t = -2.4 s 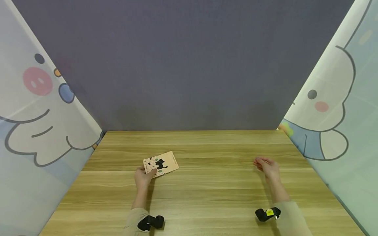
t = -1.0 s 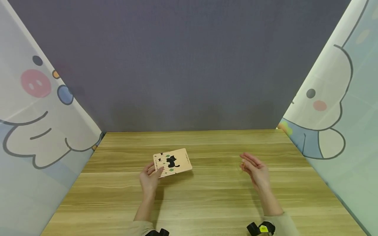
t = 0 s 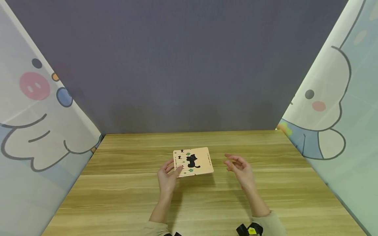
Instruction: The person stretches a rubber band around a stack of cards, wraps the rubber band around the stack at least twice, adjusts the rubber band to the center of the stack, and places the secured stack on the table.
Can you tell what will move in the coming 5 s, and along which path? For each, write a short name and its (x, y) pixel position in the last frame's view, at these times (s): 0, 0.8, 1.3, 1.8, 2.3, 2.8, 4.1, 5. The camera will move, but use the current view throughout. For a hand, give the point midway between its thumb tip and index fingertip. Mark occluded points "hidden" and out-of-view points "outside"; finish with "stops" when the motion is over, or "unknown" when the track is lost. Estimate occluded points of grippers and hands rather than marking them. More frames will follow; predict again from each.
stack of cream cards with black cat print: (193, 162) (196, 158) (200, 158) (200, 160) (200, 163) (203, 168) (205, 175) (205, 179)
yellow rubber band: (229, 163) (225, 163) (225, 163) (221, 163) (218, 161) (218, 163) (222, 169) (224, 176)
left hand: (177, 166) (180, 162) (182, 161) (183, 162) (184, 164) (186, 168) (188, 173) (187, 175)
right hand: (229, 164) (223, 163) (221, 160) (219, 157) (217, 154) (216, 147) (216, 140) (216, 155)

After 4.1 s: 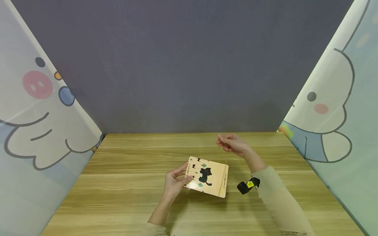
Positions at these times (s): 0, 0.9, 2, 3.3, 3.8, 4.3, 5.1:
stack of cream cards with black cat print: (206, 176) (206, 180) (204, 178) (199, 171) (196, 169) (196, 167) (195, 165)
yellow rubber band: (224, 170) (226, 177) (216, 178) (213, 173) (211, 169) (212, 167) (210, 163)
left hand: (189, 174) (189, 176) (186, 175) (180, 170) (177, 170) stops
right hand: (218, 142) (217, 156) (210, 162) (211, 173) (208, 178) (207, 178) (209, 176)

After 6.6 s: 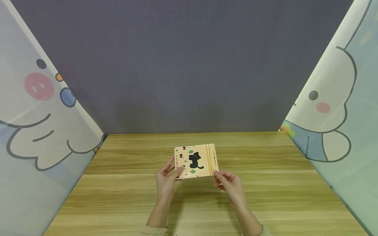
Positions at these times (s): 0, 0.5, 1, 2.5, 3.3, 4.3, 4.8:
right hand: (216, 179) (212, 182) (206, 182) (208, 181) (207, 181) (213, 174) (214, 154)

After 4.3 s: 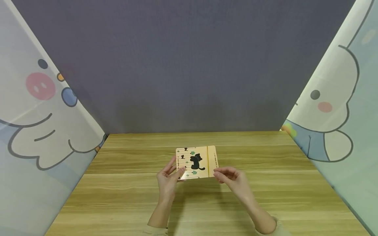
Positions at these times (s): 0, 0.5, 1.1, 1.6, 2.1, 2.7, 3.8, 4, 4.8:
right hand: (216, 176) (217, 156) (212, 149) (211, 152) (208, 154) (208, 151) (206, 153) (205, 153) (207, 152)

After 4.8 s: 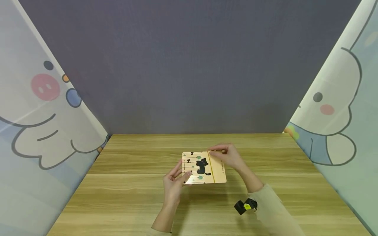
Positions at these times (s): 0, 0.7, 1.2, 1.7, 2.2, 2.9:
yellow rubber band: (211, 167) (208, 164) (207, 162) stops
right hand: (209, 153) (223, 156) (225, 173) (218, 185) (212, 182) (205, 181)

